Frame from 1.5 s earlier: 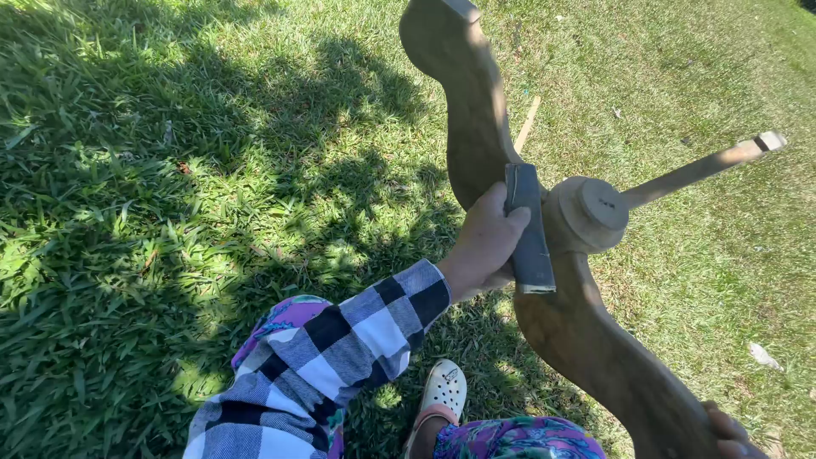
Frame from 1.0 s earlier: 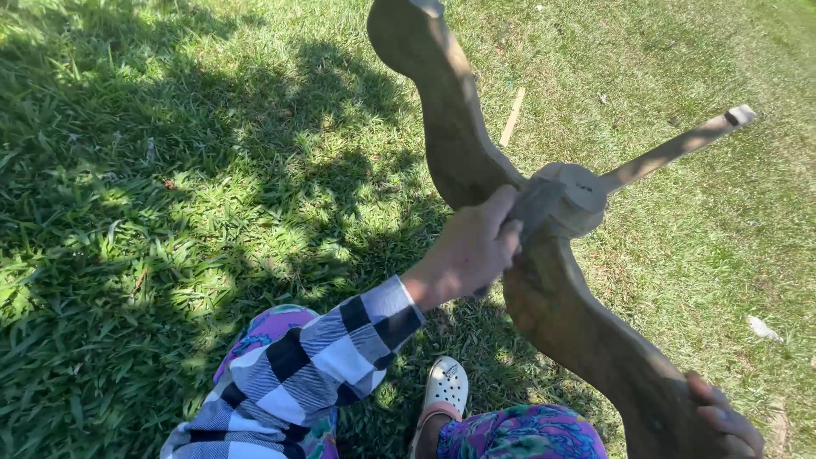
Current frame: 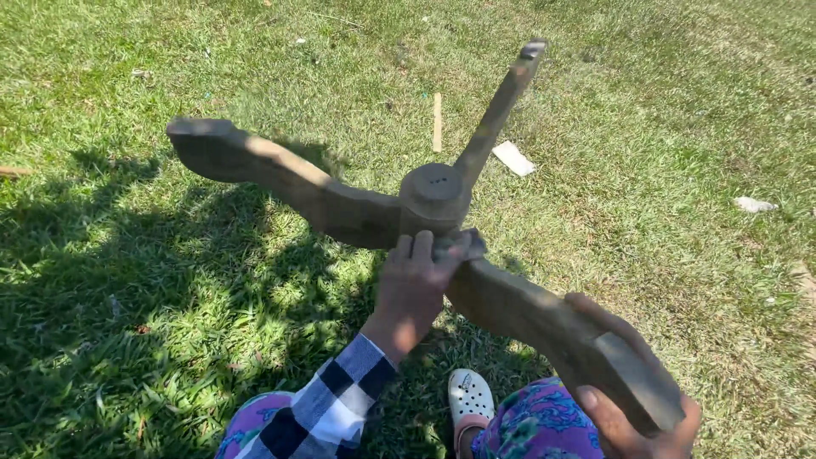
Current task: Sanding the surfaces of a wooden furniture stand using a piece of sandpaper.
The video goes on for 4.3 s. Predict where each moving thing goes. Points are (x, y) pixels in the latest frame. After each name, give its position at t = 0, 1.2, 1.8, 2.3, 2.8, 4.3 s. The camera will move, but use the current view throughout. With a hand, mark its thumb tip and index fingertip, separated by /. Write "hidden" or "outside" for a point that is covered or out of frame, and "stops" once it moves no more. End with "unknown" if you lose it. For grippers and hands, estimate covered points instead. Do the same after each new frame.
three-legged wooden stand: (431, 219) (404, 211) (368, 212) (382, 201) (408, 196) (402, 203)
dark folded sandpaper: (462, 246) (478, 235) (474, 242) (457, 237) (435, 245) (498, 258)
left hand: (431, 269)/(467, 234) (442, 262)/(479, 225) (492, 277)/(468, 233) (466, 261)/(448, 227) (447, 266)/(431, 237) (515, 289)/(500, 254)
right hand: (584, 385)/(595, 321) (590, 332)/(604, 251) (577, 296)/(583, 233) (606, 290)/(608, 242) (666, 286)/(632, 241) (682, 294)/(621, 227)

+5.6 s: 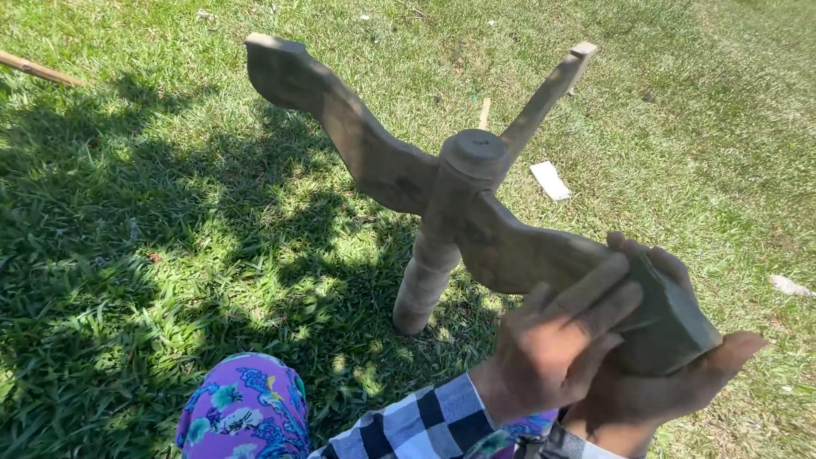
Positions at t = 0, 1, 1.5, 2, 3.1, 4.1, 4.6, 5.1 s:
three-legged wooden stand: (459, 191) (447, 183) (443, 190) (449, 188) (523, 202) (519, 208) (527, 208) (514, 207)
dark folded sandpaper: (634, 293) (557, 261) (485, 230) (504, 236) (507, 306) (642, 347) (657, 369) (652, 393)
left hand: (618, 335)/(626, 296) (548, 305)/(554, 264) (486, 252)/(486, 227) (506, 269)/(506, 232) (505, 333)/(507, 297) (621, 389)/(647, 350) (633, 404)/(661, 371) (628, 413)/(653, 391)
right hand: (763, 361)/(648, 273) (733, 368)/(640, 274) (705, 376)/(646, 280) (727, 376)/(664, 289) (757, 387)/(649, 291) (772, 363)/(649, 277) (765, 361)/(648, 279) (758, 357)/(646, 283)

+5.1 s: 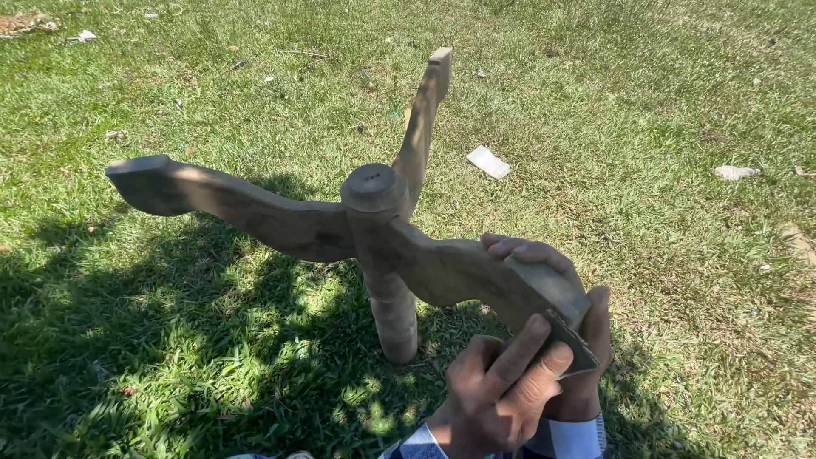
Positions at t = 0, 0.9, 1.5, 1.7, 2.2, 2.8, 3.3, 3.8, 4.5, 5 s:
three-legged wooden stand: (377, 232) (367, 226) (351, 229) (348, 230) (333, 239) (338, 235) (335, 234) (327, 235) (347, 227) (351, 226)
dark folded sandpaper: (565, 347) (500, 262) (502, 271) (408, 250) (385, 267) (426, 288) (506, 307) (517, 302) (401, 229) (419, 235)
left hand: (557, 371)/(560, 347) (503, 313)/(502, 269) (509, 312)/(502, 272) (419, 275)/(406, 245) (409, 288)/(396, 259) (436, 319)/(412, 287) (515, 361)/(510, 324) (511, 349)/(505, 309) (377, 261)/(401, 225) (402, 253)/(428, 234)
right hand: (617, 284)/(516, 253) (620, 296)/(519, 234) (618, 294)/(526, 226) (600, 311)/(522, 243) (550, 298)/(534, 255) (574, 302)/(549, 270) (564, 298)/(542, 276) (549, 292)/(526, 265) (519, 307)/(524, 249) (517, 309)/(523, 252)

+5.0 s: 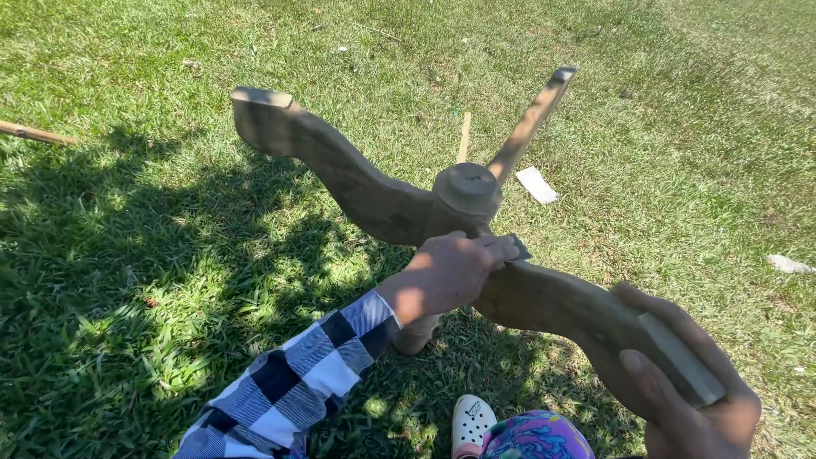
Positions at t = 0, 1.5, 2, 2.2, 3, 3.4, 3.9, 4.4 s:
dark folded sandpaper: (511, 249) (525, 251) (530, 257) (523, 243) (514, 245) (561, 263) (605, 284) (607, 278)
left hand: (489, 262)/(520, 250) (487, 278)/(529, 246) (493, 268)/(540, 252) (483, 251)/(526, 236) (477, 266)/(521, 240) (519, 298)/(563, 260) (545, 321)/(604, 274) (542, 326)/(606, 277)
right hand: (625, 359)/(638, 302) (618, 347)/(635, 295) (619, 343)/(638, 294) (619, 338)/(639, 290) (620, 344)/(638, 293) (596, 353)/(631, 303) (588, 350)/(610, 319) (587, 344)/(610, 315)

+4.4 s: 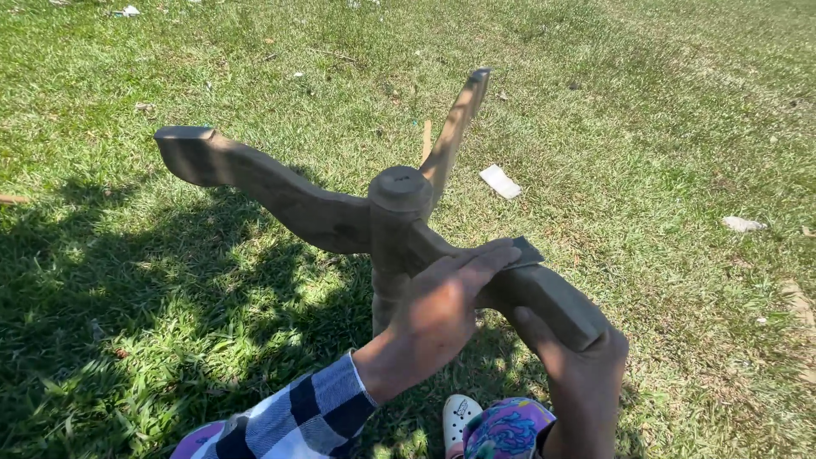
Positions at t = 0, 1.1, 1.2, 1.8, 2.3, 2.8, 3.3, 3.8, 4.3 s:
three-legged wooden stand: (398, 229) (397, 228) (395, 231) (390, 227) (410, 231) (409, 227) (418, 227) stops
dark folded sandpaper: (520, 254) (554, 262) (573, 299) (564, 313) (542, 270) (548, 262) (576, 280) (525, 285) (513, 294)
left hand: (473, 307)/(517, 253) (528, 313)/(559, 261) (524, 342)/(564, 288) (504, 348)/(552, 300) (487, 313)/(548, 268) (488, 301)/(549, 259) (506, 308)/(569, 266) (501, 332)/(537, 292) (499, 334)/(533, 305)
right hand: (522, 318)/(540, 288) (523, 315)/(529, 287) (526, 305)/(532, 278) (511, 315)/(520, 296) (499, 314)/(508, 291) (479, 311)/(490, 283) (463, 282)/(478, 239) (469, 278)/(468, 240) (482, 282)/(481, 248)

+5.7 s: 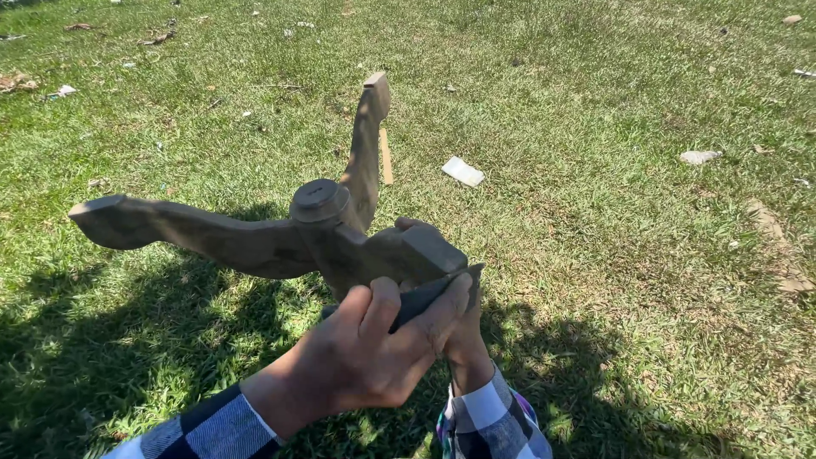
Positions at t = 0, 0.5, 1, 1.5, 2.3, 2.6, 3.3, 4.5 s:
three-legged wooden stand: (329, 240) (330, 241) (329, 244) (320, 240) (330, 236) (306, 244) (296, 254) (312, 243)
dark folded sandpaper: (425, 297) (476, 307) (477, 266) (426, 230) (380, 209) (427, 266) (444, 305) (470, 296)
left hand: (420, 331)/(446, 295) (444, 352)/(481, 302) (415, 297)/(458, 252) (377, 274)/(420, 219) (364, 274)/(378, 210) (434, 322)/(412, 268) (454, 351)/(441, 307) (472, 346)/(477, 297)
right hand: (411, 279)/(409, 236) (414, 279)/(413, 233) (415, 290)/(430, 241) (410, 300)/(428, 260) (411, 274)/(416, 241) (389, 275)/(393, 234) (390, 279)/(389, 237) (393, 267)/(402, 228)

